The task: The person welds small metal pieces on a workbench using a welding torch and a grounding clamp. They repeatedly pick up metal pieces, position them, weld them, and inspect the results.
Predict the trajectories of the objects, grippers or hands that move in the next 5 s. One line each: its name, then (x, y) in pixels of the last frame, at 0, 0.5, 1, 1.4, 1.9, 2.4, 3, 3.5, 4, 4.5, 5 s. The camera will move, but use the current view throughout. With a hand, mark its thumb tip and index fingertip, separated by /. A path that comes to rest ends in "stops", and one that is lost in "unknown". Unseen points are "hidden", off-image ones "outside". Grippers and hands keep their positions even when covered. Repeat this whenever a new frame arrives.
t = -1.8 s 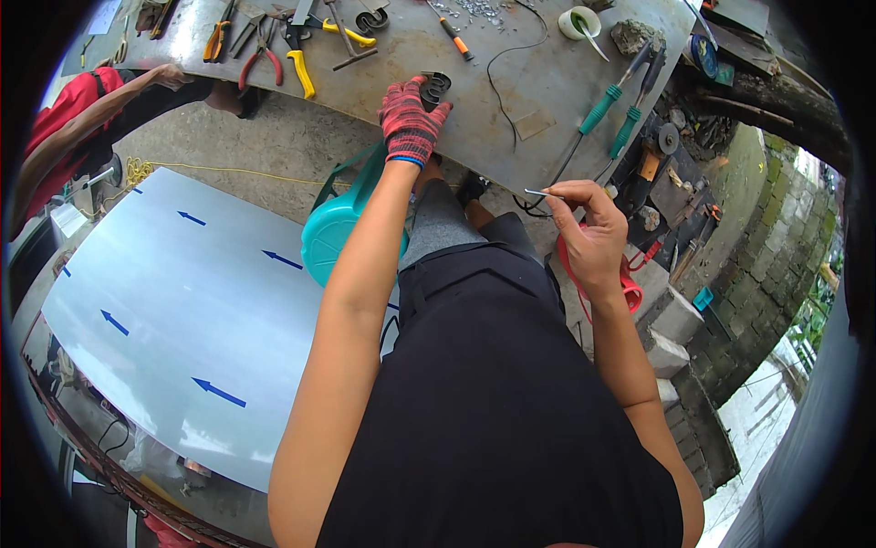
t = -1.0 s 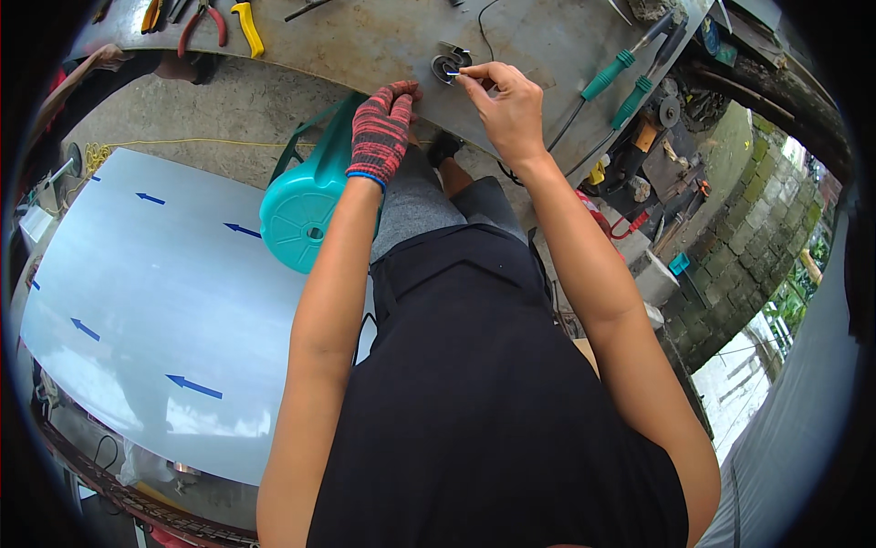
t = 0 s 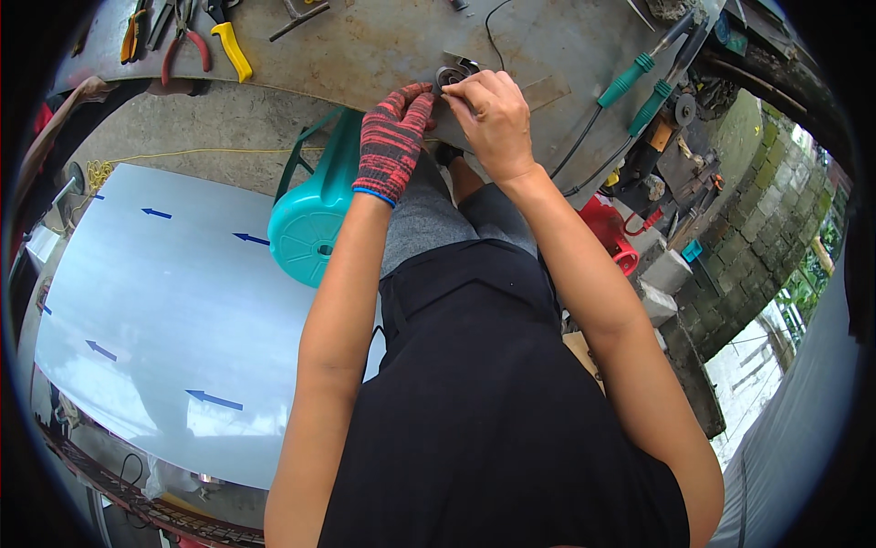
short thin metal stick: (442, 88) (484, 87) (527, 88) (524, 93) (524, 91) (526, 90) (475, 87) (463, 83) outside outside outside
left hand: (428, 98)/(429, 88) (439, 94)/(432, 88) (433, 93)/(426, 83) (429, 91)/(423, 80) (430, 91)/(425, 81) (427, 91)/(422, 80) (425, 94)/(420, 83) (427, 94)/(425, 83) (427, 94)/(427, 78) (397, 102)/(400, 89) (399, 99)/(402, 87)
right hand: (449, 101)/(451, 93) (449, 98)/(447, 89) (540, 101)/(538, 87) (536, 112)/(534, 96) (537, 107)/(534, 93) (539, 107)/(536, 93) (496, 106)/(496, 90) (475, 87)/(477, 77) outside outside outside

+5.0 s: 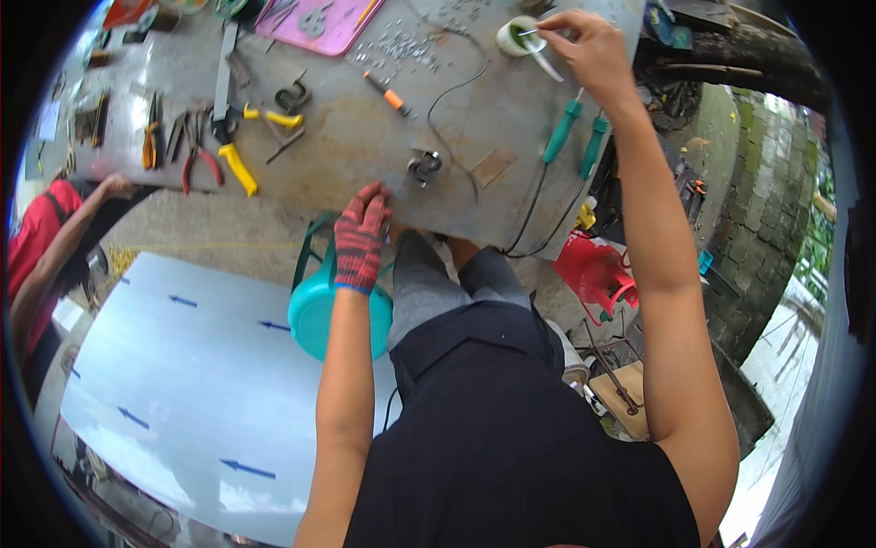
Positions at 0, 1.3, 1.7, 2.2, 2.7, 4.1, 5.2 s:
short thin metal stick: (530, 32) (414, 178) (414, 176) hidden hidden hidden hidden
left hand: (378, 196)/(380, 184) (399, 186)/(403, 175) (419, 179)/(410, 174) (418, 182)/(412, 176) (414, 181)/(408, 175) (411, 185)/(407, 178) (420, 186)/(411, 178)
right hand: (544, 37)/(545, 30) (426, 183)/(424, 178) (428, 182)/(420, 168) (424, 183)/(421, 168) (453, 175)/(451, 151) (468, 113)/(465, 102) (408, 66)/(413, 61)

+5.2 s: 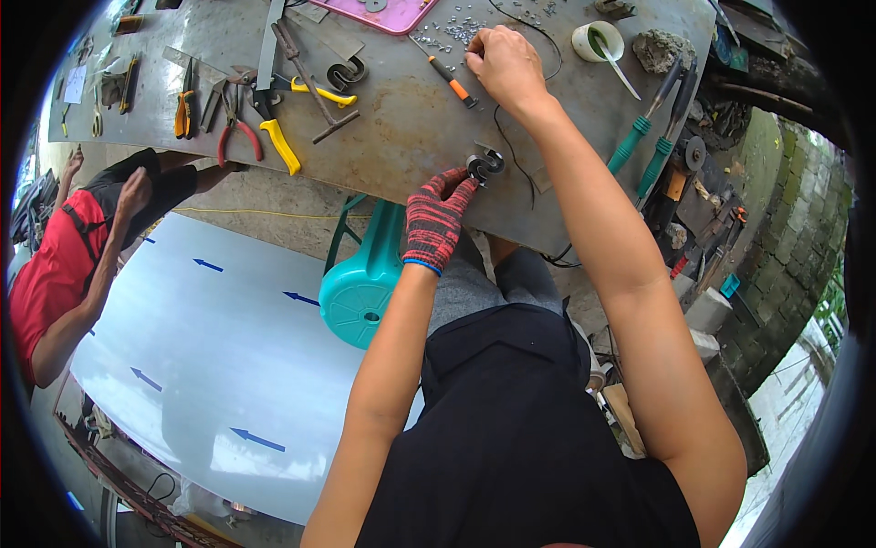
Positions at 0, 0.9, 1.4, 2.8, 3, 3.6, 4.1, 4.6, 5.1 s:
long flat metal flux applicator: (617, 70) hidden hidden hidden hidden hidden (639, 90) (650, 139) (502, 208)
left hand: (475, 183)/(464, 173) (463, 178)/(458, 169) (461, 176)/(454, 167) (459, 174)/(452, 167) (460, 175)/(454, 166) stops
right hand: (471, 55)/(477, 50) (492, 190)/(494, 180) (480, 183)/(483, 176) (587, 121)/(605, 109) (593, 96)/(610, 89) (616, 59)/(621, 61) (628, 78)/(629, 68) (634, 128)/(637, 116) (519, 238)/(514, 227)

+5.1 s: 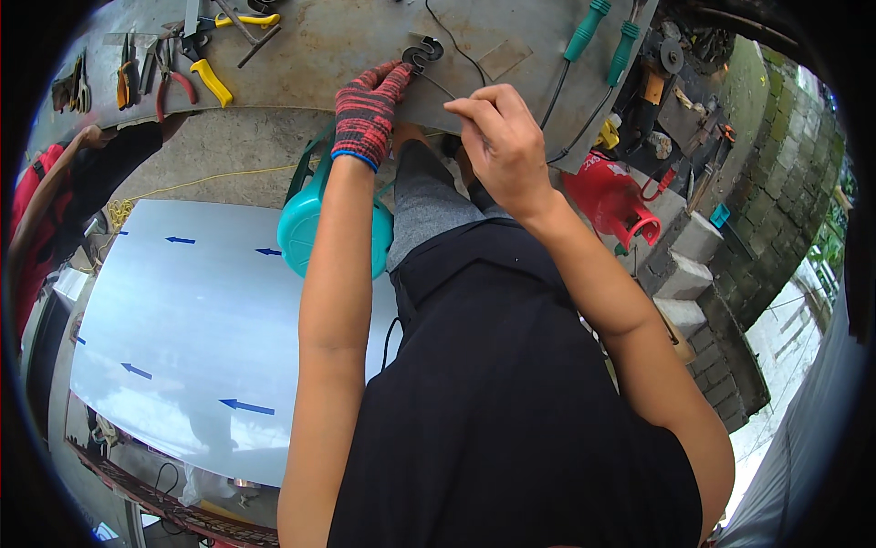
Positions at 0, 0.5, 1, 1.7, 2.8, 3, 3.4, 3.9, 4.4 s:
long flat metal flux applicator: (442, 89) (425, 84) (426, 77) (420, 68) hidden hidden (418, 76) (421, 75) (430, 73)
right hand: (468, 123)/(457, 106) (435, 116)/(432, 108) (436, 107)/(434, 100) (445, 93)/(433, 80) (430, 87)/(430, 76) (435, 78)/(430, 67) (434, 95)/(434, 79) (438, 94)/(433, 78) (451, 92)/(446, 76)

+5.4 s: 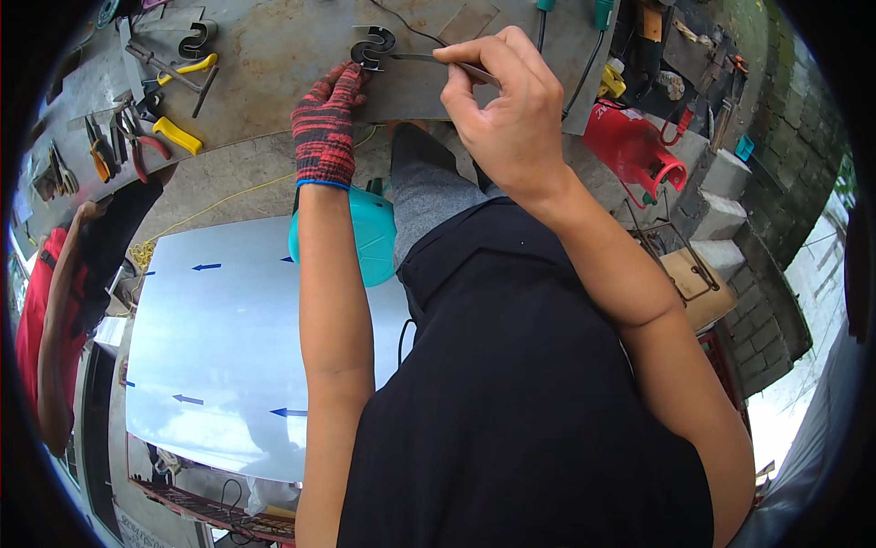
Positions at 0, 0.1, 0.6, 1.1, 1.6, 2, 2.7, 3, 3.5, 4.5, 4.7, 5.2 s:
long flat metal flux applicator: (430, 59) (423, 64) (385, 71) (383, 70) (389, 70) (385, 70) (388, 68) (385, 73) (386, 72) hidden hidden hidden
right hand: (459, 71)/(449, 56) (453, 77)/(445, 61) (405, 91)/(398, 77) (399, 88)/(392, 77) (406, 83)/(397, 72) stops

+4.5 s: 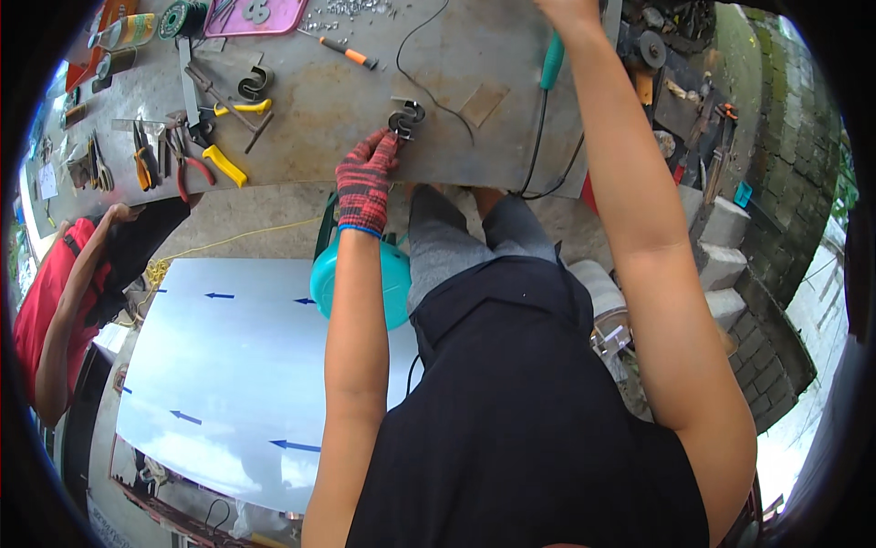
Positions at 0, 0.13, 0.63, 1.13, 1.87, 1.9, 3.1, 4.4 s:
S-shaped metal letter piece: (405, 119) (403, 121) (393, 120) (362, 125) (386, 120) (386, 123) (399, 107) (403, 109)
wooden-handled soldering iron: hidden hidden hidden (702, 167) (699, 124) (701, 119) (462, 173) (455, 175)
left hand: (390, 137)/(390, 133) (390, 136)/(389, 132) (374, 138)/(373, 132) (353, 162)/(351, 139) (367, 142)/(368, 134) (370, 139)/(371, 131) (385, 121)/(386, 119) (390, 121)/(386, 121)
right hand: outside outside (685, 130)/(696, 123) (685, 154)/(696, 158) (696, 132)/(703, 132) (701, 133)/(709, 134) (494, 226)/(488, 175) (484, 225)/(479, 178)

